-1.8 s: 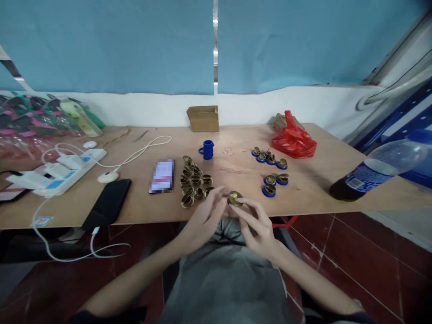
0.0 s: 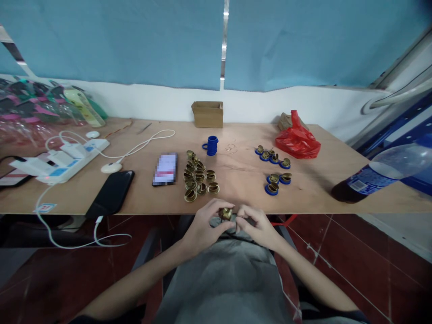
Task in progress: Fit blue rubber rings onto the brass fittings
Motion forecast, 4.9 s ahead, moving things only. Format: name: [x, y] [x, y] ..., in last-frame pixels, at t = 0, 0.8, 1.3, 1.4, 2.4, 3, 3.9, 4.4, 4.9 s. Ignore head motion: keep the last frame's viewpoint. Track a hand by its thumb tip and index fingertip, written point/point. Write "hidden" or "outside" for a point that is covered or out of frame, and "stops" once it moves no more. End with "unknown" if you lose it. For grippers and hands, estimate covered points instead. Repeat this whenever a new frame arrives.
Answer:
brass fitting: [226, 213] hidden hidden hidden [210, 164] stops
brass fitting: [273, 177] [273, 177] [273, 177] [273, 177] [273, 177] [256, 194] [227, 221] [227, 228] [226, 227]
blue rubber ring: [273, 180] [273, 180] [273, 180] [273, 180] [273, 180] [255, 194] [225, 217] [226, 221] [226, 221]
left hand: [230, 221]/[232, 209] [216, 168]/[215, 163] [218, 163]/[215, 163] [220, 173]/[218, 175] [244, 237]/[246, 233] [244, 305]/[244, 289] [228, 229]/[224, 215] [234, 241]/[231, 215] [233, 238]/[231, 216]
right hand: [235, 217]/[241, 227] [240, 151]/[234, 151] [262, 157]/[261, 159] [271, 170]/[272, 173] [222, 219]/[224, 227] [230, 216]/[231, 224] [232, 230]/[232, 213] [236, 226]/[235, 217] [235, 226]/[234, 217]

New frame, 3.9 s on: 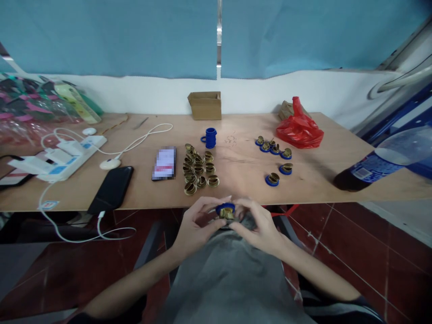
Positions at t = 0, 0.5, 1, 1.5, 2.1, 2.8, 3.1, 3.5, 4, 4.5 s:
brass fitting: [227, 213] [227, 219] [227, 219] [227, 219] [228, 216] [227, 214] [227, 206] [232, 211] [232, 205] [243, 191]
blue rubber ring: [225, 209] [226, 212] [226, 213] [227, 214] [226, 211] [224, 214] [225, 212] [227, 216] [227, 207] [218, 196]
left hand: [227, 220]/[223, 207] [234, 232]/[231, 207] [233, 229]/[231, 208] [232, 228]/[231, 209] [231, 224]/[229, 205] [227, 218]/[230, 204] [221, 212]/[226, 199] [222, 214]/[230, 207] [228, 215]/[228, 196] [221, 202]/[223, 186]
right hand: [232, 222]/[232, 205] [236, 218]/[234, 209] [235, 218]/[234, 209] [238, 213]/[233, 210] [237, 214]/[233, 215] [235, 217]/[230, 219] [239, 216]/[234, 210] [234, 203]/[232, 206] [235, 204]/[237, 211] [247, 192]/[250, 200]

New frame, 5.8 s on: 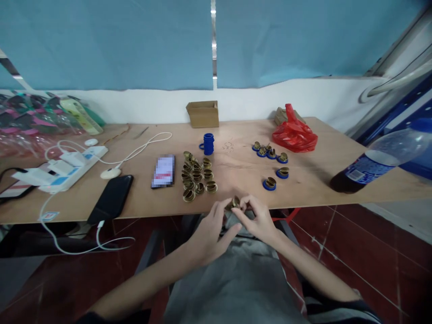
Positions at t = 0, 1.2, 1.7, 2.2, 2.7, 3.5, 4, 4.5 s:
brass fitting: [234, 203] [229, 214] [230, 215] [231, 213] [218, 204] [196, 145] [202, 124] hidden
left hand: [236, 222]/[234, 200] [231, 215]/[237, 208] [232, 222]/[237, 210] [231, 219]/[236, 206] [220, 211]/[223, 198] [204, 148]/[202, 147] [208, 128]/[207, 123] unknown
right hand: [235, 208]/[242, 211] [230, 225]/[234, 225] [236, 223]/[244, 231] [235, 220]/[245, 229] [236, 174]/[239, 177] [240, 150]/[237, 151] [262, 174]/[260, 174] [262, 180]/[259, 180]

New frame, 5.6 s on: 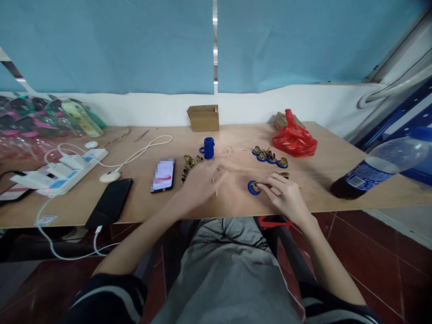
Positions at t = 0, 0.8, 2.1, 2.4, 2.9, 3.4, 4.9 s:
brass fitting: [256, 186] [231, 216] [227, 217] [227, 216] [228, 217] [227, 218] [227, 214]
blue rubber ring: [254, 188] [229, 211] [226, 210] [226, 210] [227, 211] [226, 212] [225, 215]
left hand: [222, 175]/[220, 169] [232, 222]/[238, 209] [229, 225]/[232, 209] [229, 225]/[231, 207] [229, 226]/[232, 209] [229, 226]/[232, 210] [226, 224]/[231, 211]
right hand: [260, 185]/[258, 187] [239, 218]/[235, 207] [234, 216]/[231, 208] [234, 215]/[233, 209] [236, 217]/[234, 209] [234, 217]/[232, 208] [235, 216]/[233, 218]

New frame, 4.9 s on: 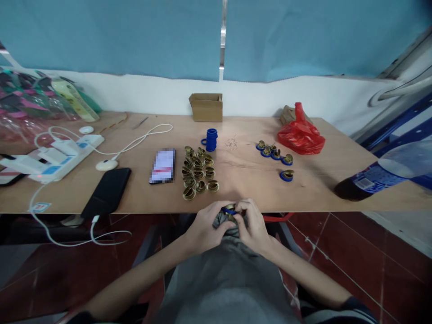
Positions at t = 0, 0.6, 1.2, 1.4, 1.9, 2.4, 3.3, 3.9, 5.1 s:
brass fitting: [229, 210] [232, 208] [236, 205] [239, 199] [238, 171] [239, 164] [239, 163] [238, 145] [230, 154]
blue rubber ring: [228, 211] [231, 213] [231, 209] [226, 200] [211, 131] stops
left hand: [228, 219]/[233, 206] [226, 214]/[233, 200] [232, 217]/[232, 199] [227, 209]/[230, 191] [211, 142]/[211, 129] [214, 133]/[215, 126] [214, 132]/[213, 128] [234, 143]/[237, 143] [229, 156]/[234, 151]
right hand: [238, 212]/[235, 214] [237, 205]/[236, 204] [240, 207]/[244, 213] [245, 203]/[247, 208] [243, 173]/[245, 177] [244, 168]/[246, 173] [245, 166]/[246, 170] [243, 152]/[238, 152] [243, 155]/[242, 157]

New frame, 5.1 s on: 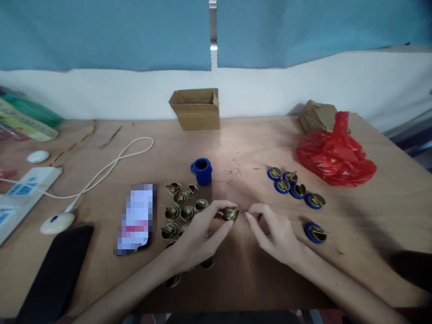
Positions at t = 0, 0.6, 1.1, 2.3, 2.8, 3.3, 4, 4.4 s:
brass fitting: [230, 214] hidden hidden [211, 214] stops
brass fitting: [275, 172] [275, 172] [273, 175] [237, 224] [236, 223] [237, 228] [238, 220] [236, 219]
blue rubber ring: [274, 175] [274, 175] [271, 178] [235, 218] [233, 218] [236, 222] [237, 226] [238, 227]
left hand: [228, 221]/[236, 208] [217, 226]/[224, 225] [218, 220]/[219, 220] [234, 232]/[242, 217] [233, 232]/[240, 212] [234, 235]/[242, 215] [226, 238]/[238, 230] [227, 235]/[235, 226]
right hand: [250, 216]/[249, 218] [274, 189]/[271, 188] [277, 181]/[267, 175] [246, 225]/[244, 216] [246, 223]/[243, 214] [247, 225]/[242, 217] [246, 229]/[242, 224] [242, 232]/[240, 224]

